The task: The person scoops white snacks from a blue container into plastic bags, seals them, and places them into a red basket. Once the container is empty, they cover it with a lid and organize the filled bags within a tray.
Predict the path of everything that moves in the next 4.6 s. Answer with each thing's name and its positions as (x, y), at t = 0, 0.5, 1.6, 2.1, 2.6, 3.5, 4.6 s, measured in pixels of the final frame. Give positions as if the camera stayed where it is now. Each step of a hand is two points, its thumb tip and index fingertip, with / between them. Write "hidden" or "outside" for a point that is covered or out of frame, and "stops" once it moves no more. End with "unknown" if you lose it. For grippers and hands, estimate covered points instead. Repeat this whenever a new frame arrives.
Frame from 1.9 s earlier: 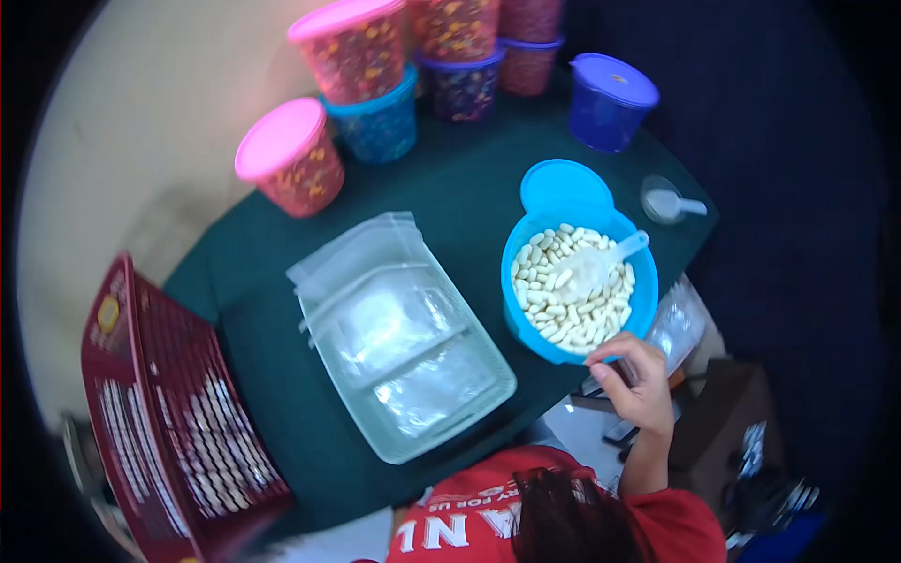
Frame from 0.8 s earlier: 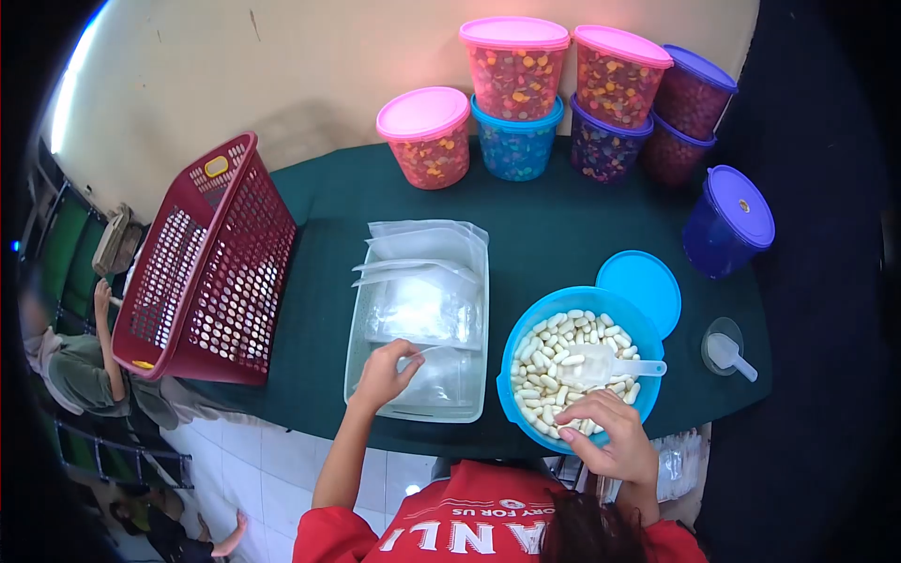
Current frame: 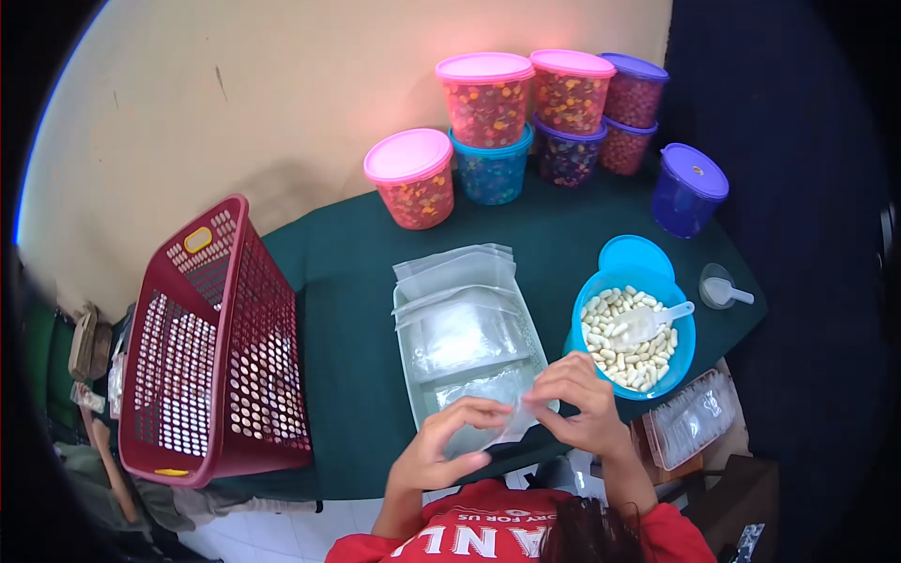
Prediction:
clear zip plastic bag: (496, 426) (475, 442) (477, 446) (500, 444) (514, 436) (517, 451) (510, 441)
left hand: (490, 439)/(490, 412) (429, 443)/(508, 392) (480, 416)/(518, 383) (475, 388)/(559, 384) (519, 445)/(566, 383) (553, 451)/(584, 400) (545, 452)/(558, 384)
right hand: (529, 411)/(527, 396) (488, 427)/(477, 417) (493, 419)/(483, 386) (531, 405)/(540, 387) (539, 419)/(542, 408) (564, 420)/(571, 406) (572, 454)/(578, 438)

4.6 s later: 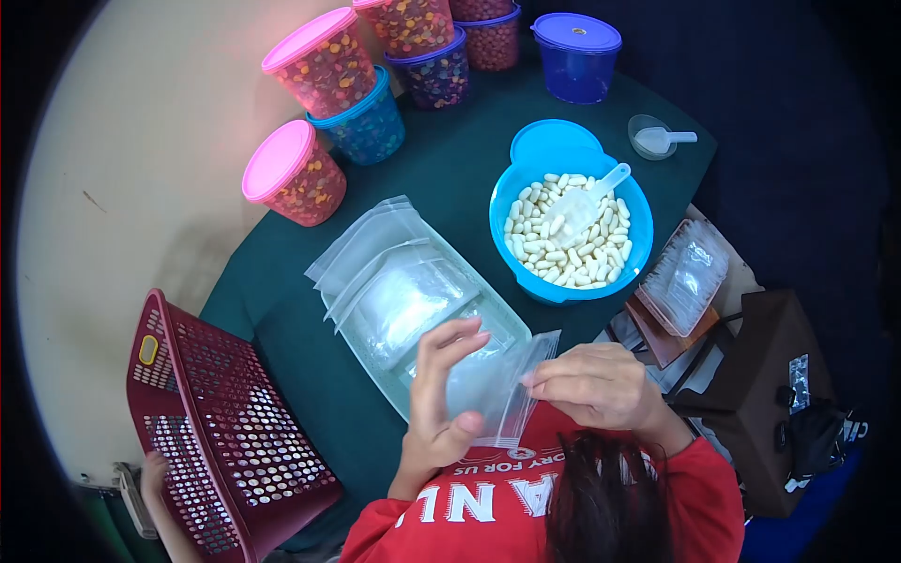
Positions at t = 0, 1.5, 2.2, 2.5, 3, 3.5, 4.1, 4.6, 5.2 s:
clear zip plastic bag: (496, 391) (565, 313) (452, 332) (463, 313) (450, 311) (445, 313) (456, 328) (488, 313) (541, 308)
large translucent plastic scoop: (583, 207) (583, 207) (583, 207) (583, 207) (575, 212) (581, 212) (547, 320) (548, 320) (567, 309)
left hand: (485, 433)/(480, 335) (501, 366)/(489, 369) (493, 402)/(525, 287) (473, 330)/(546, 292) (428, 362)/(496, 273) (426, 365)/(487, 272) (504, 330)/(507, 268) (465, 403)/(481, 261) (487, 324)/(470, 325)
right hand: (541, 404)/(534, 389) (544, 373)/(560, 376) (549, 375)/(519, 373) (553, 340)/(536, 330) (588, 226)/(574, 172) (607, 206)/(592, 187) (587, 327)/(573, 303) (617, 320)/(607, 329) (648, 300)/(646, 295)

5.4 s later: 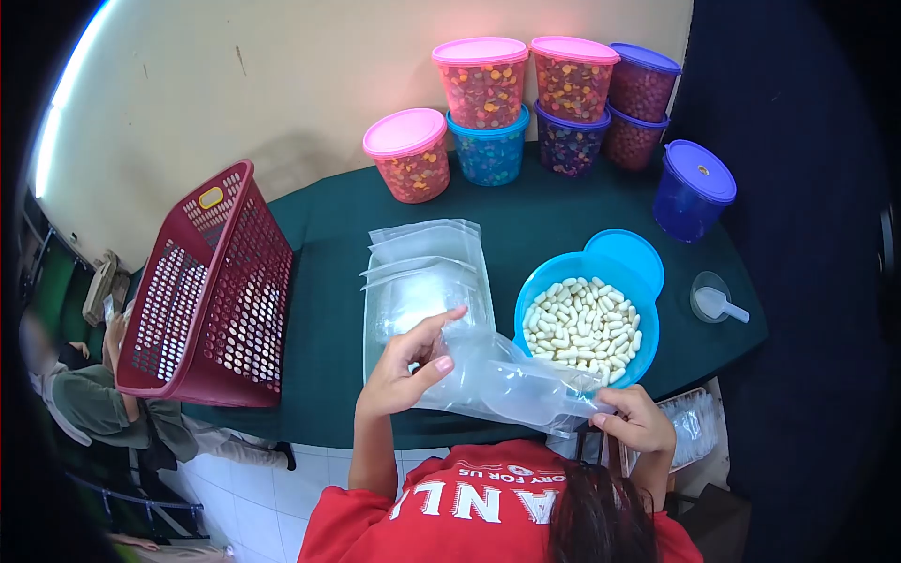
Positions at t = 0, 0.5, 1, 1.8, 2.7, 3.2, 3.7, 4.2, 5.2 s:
clear zip plastic bag: (504, 374) (500, 392) (514, 392) (437, 361) (458, 377) (508, 354) (516, 358) (498, 349) (510, 350)
large translucent plastic scoop: (532, 394) (542, 413) (541, 395) (653, 307) (567, 302) (561, 327) (569, 321) (628, 298) (636, 295)
left hand: (454, 366)/(455, 312) (528, 462)/(559, 373) (524, 430)/(529, 357) (463, 383)/(437, 322) (462, 407)/(451, 334) (524, 383)/(490, 315) (519, 389)/(506, 313) (499, 382)/(496, 308) (531, 379)/(485, 316)
right hand: (595, 419)/(596, 416) (579, 429)/(579, 428) (566, 399)/(574, 398) (677, 312)/(673, 318) (569, 296)/(579, 268) (581, 331)/(574, 310) (585, 318)/(578, 306) (622, 305)/(627, 287) (633, 306)/(625, 284)

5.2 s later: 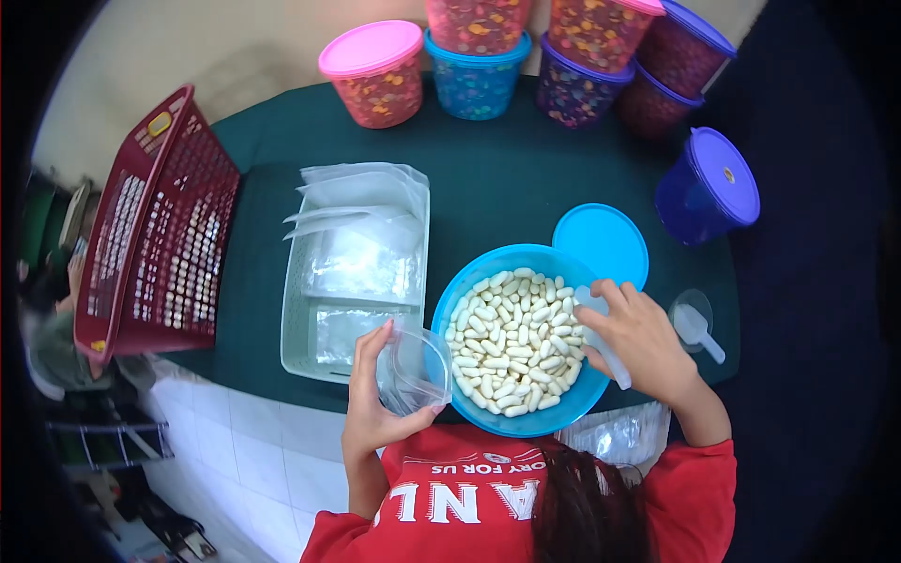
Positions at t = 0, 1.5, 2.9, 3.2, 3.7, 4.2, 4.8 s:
clear zip plastic bag: (412, 372) (409, 393) (482, 396) (487, 389) (484, 401) (395, 415) (420, 408)
large translucent plastic scoop: (597, 335) (518, 312) (561, 293) (552, 288) (545, 306) (551, 301) (535, 333)
left hand: (434, 408)/(388, 324) (418, 434)/(410, 344) (528, 408)/(494, 330) (530, 400)/(498, 322) (527, 413)/(501, 324) (342, 401)/(404, 332) (425, 449)/(430, 349)
right hand: (587, 350)/(585, 321) (512, 308)/(507, 310) (572, 297)/(569, 290) (559, 295)/(563, 291) (545, 325)/(552, 311) (547, 320)/(545, 301) (522, 341)/(515, 334)

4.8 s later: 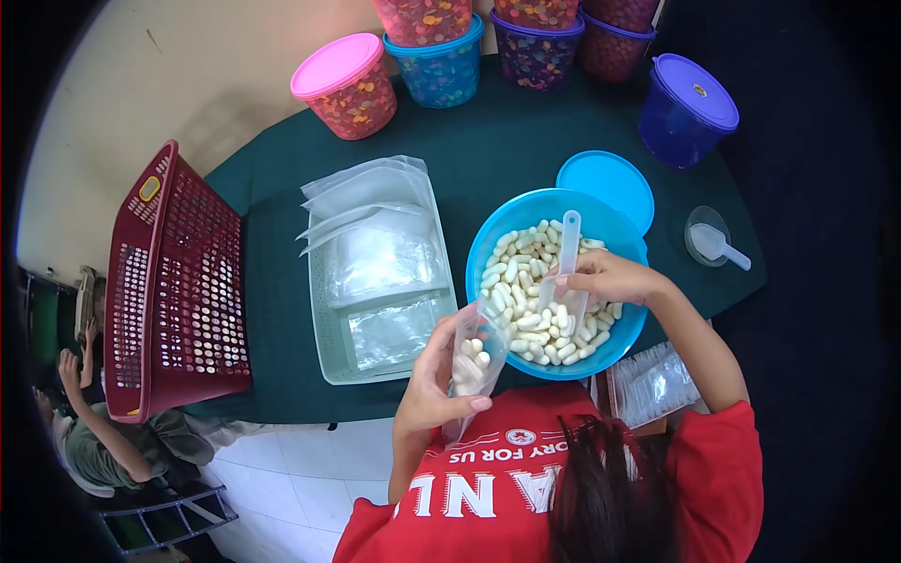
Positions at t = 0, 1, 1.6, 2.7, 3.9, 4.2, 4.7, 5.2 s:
clear zip plastic bag: (474, 366) (510, 314) (529, 306) (515, 345) (349, 468) (314, 481) (169, 266) (203, 353)
large translucent plastic scoop: (565, 279) (608, 211) (573, 264) stops
left hand: (490, 405)/(469, 307) (544, 351)/(490, 269) (557, 326)/(486, 243) (479, 419)/(468, 381) (259, 537)/(249, 530) (194, 528)/(195, 532) (154, 519)/(152, 517) (160, 456)/(155, 449)
right hand: (555, 281)/(547, 281) (624, 181)/(604, 193) (572, 275)/(571, 274) (528, 386)/(495, 350) (252, 535)/(245, 531) (188, 502)/(186, 503) (107, 389)/(97, 363) (129, 425)/(108, 361)

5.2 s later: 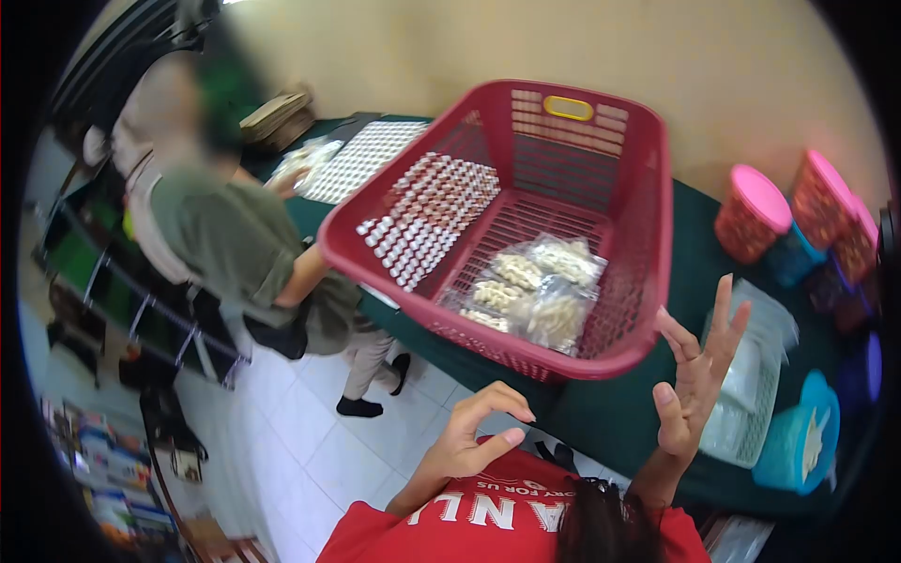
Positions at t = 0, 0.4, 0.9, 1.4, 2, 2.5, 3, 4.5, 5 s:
clear zip plastic bag: hidden (714, 425) (714, 425) (728, 426) (784, 475) (814, 444) (831, 439) (835, 423) (833, 420)
left hand: (517, 430)/(520, 414) (632, 451)/(639, 447) (718, 432)/(729, 417) (731, 418)/(736, 409) (793, 454)/(802, 453) (819, 469)/(829, 459) (825, 484)/(829, 470) (832, 429)/(837, 415) (827, 427)/(833, 418)
right hand: (662, 387)/(747, 297) (688, 496)/(731, 473) (715, 559)/(743, 544) (747, 547)/(765, 529) (801, 492)/(805, 477) (818, 470)/(818, 463) (819, 483)/(823, 480) (844, 445)/(850, 432) (843, 442)/(849, 430)

